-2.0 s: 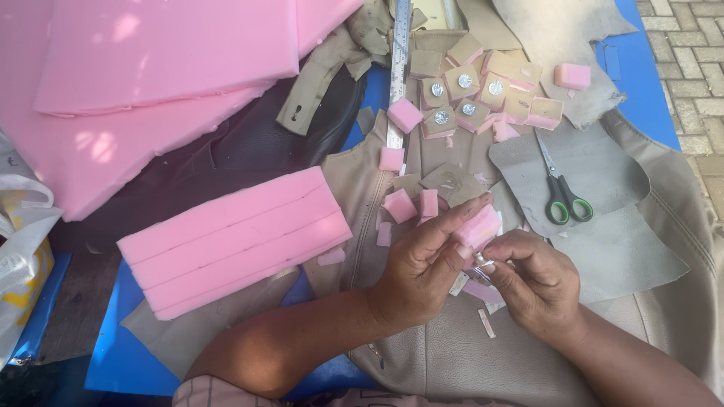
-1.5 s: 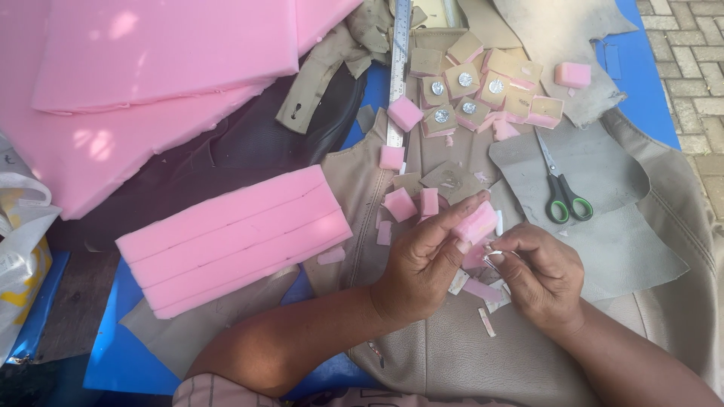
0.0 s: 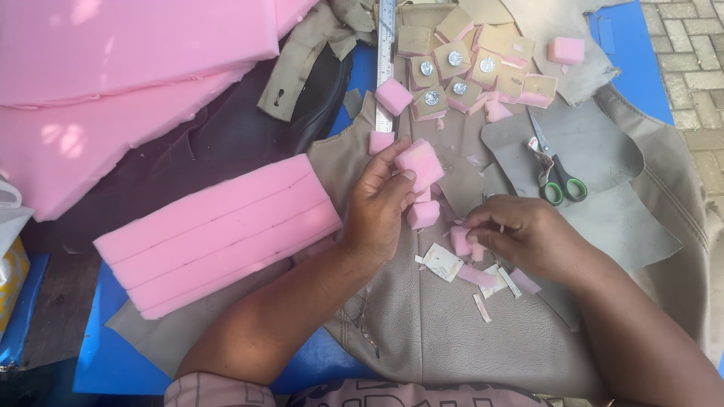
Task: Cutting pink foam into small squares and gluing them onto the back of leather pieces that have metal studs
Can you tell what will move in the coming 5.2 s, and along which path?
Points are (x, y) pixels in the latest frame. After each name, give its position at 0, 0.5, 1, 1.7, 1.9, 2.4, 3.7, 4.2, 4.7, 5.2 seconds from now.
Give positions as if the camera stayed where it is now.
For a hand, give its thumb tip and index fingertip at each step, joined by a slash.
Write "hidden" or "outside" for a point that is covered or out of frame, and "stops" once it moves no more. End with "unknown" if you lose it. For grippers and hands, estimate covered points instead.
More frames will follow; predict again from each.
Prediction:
pink foam block: (420, 165) (431, 176) (441, 181) (461, 201) (459, 200) (455, 198) (459, 202) stops
beige leather square: (441, 262) (434, 264) (444, 253) (484, 235) (494, 230) (499, 253) (464, 214) (469, 217) (468, 221) (476, 221)
thin pink foam scrap: (477, 251) hidden hidden (493, 256) (509, 243) (535, 268) (502, 239) (498, 247) (503, 250) (506, 240)
left hand: (410, 174)/(408, 142) (422, 190)/(418, 155) (433, 197)/(430, 157) (452, 214)/(456, 179) (452, 215)/(453, 178) (447, 211)/(449, 175) (456, 214)/(452, 181) (459, 216)/(455, 191) (447, 208)/(450, 198) (460, 216)/(455, 195)
right hand: (472, 236)/(463, 231) (440, 281)/(436, 251) (459, 246)/(445, 238) (493, 228)/(485, 218) (506, 222)/(499, 223) (506, 242)/(503, 240) (479, 212)/(492, 207) (474, 215)/(490, 208) (475, 216)/(485, 213) (491, 200)/(485, 184)

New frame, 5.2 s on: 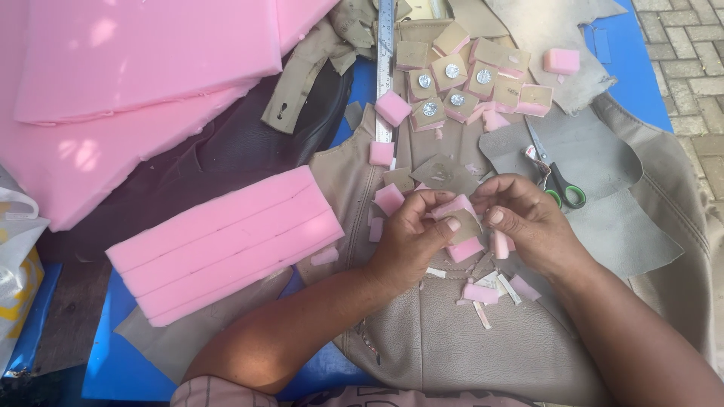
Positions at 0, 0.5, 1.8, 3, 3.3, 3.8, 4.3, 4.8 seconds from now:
pink foam block: (454, 211) (446, 201) (445, 205) (455, 229) (455, 221) (457, 224) (448, 222) (454, 214)
beige leather square: (464, 226) (449, 213) (459, 210) (469, 236) (469, 234) (456, 252) (452, 225) (454, 203)
thin pink foam scrap: (500, 244) (487, 252) hidden hidden (488, 249) (485, 263) hidden hidden
left hand: (455, 222)/(449, 201) (449, 217)/(444, 186) (454, 230)/(449, 180) (454, 257)/(465, 203) (459, 240)/(463, 198) (461, 221)/(460, 213) (442, 201)/(444, 188) (461, 226)/(454, 195)
right hand: (484, 206)/(479, 190) (461, 225)/(473, 207) (466, 227)/(469, 227) (478, 219)/(481, 221) (474, 223)/(484, 209) (458, 248)/(471, 216) (450, 257)/(467, 187) (469, 238)/(478, 202)

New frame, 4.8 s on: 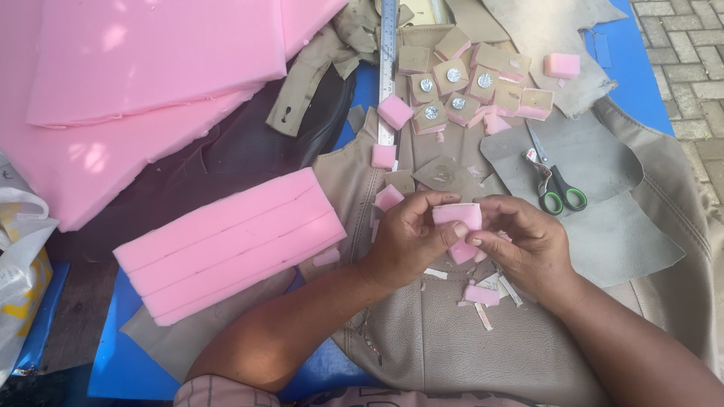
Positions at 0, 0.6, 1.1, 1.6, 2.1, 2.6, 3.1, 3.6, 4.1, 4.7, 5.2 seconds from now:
pink foam block: (457, 216) (461, 214) (442, 213) (467, 241) (466, 239) (443, 207) (450, 210) (458, 213) (464, 219) (454, 230) hidden
crumpled glue tube: (540, 171) (540, 171) (540, 171) (540, 171) (540, 171) (523, 184) (498, 222) (486, 239) (483, 248) (497, 223) (482, 233)
beige leather square: (457, 205) hidden hidden hidden hidden (441, 188) (438, 204) (445, 209) (454, 215) hidden hidden
thin pink foam scrap: hidden (490, 252) (551, 187) (497, 218) hidden hidden hidden hidden hidden hidden hidden
left hand: (464, 227)/(457, 197) (472, 232)/(465, 199) (439, 215)/(441, 198) (467, 248)/(474, 223) (468, 256)/(458, 229) (432, 212)/(443, 179) (444, 222)/(452, 176) (457, 232)/(455, 182) (461, 241)/(462, 190) (432, 221)/(460, 207) (475, 242)/(464, 255)
right hand: (471, 239)/(481, 204) (475, 224)/(473, 205) (583, 172)/(560, 177) (561, 186)/(489, 209) (567, 147)/(573, 148) (521, 191)/(527, 177) (509, 219)/(490, 200) (495, 238)/(494, 228) (488, 256)/(497, 243) (506, 245)/(503, 207) (476, 244)/(468, 197)

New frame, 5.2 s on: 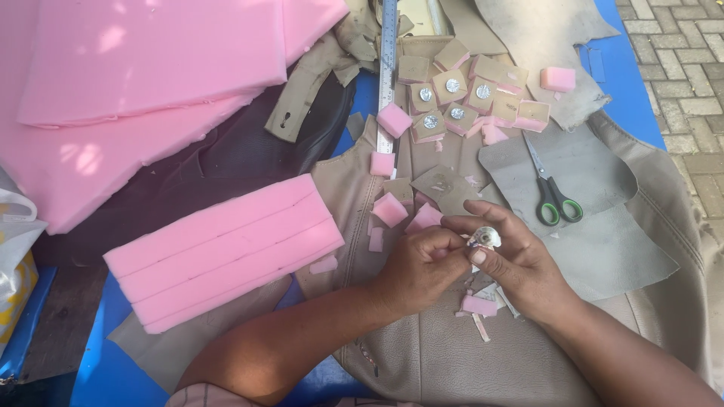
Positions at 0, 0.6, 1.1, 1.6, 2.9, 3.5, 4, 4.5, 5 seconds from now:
pink foam block: hidden hidden hidden hidden hidden hidden hidden (456, 265) (448, 242)
crumpled glue tube: (482, 244) (477, 252) (485, 242) (486, 243) (477, 253) (477, 252) (483, 266) (489, 263) (474, 268)
left hand: (473, 253)/(462, 266) (468, 267)/(457, 275) (475, 277)/(470, 282) (466, 252)/(459, 265) (488, 268)/(482, 281) (462, 243)/(464, 242) (460, 257)/(464, 262) (473, 273)/(467, 244) (431, 250)/(459, 213)
right hand: (474, 255)/(466, 207) (474, 246)/(466, 242) (485, 234)/(479, 225) (473, 242)/(470, 240) (492, 260)/(493, 221) (476, 250)/(478, 230) (488, 265)/(494, 268) (495, 266)/(504, 266) (481, 259)/(478, 253)

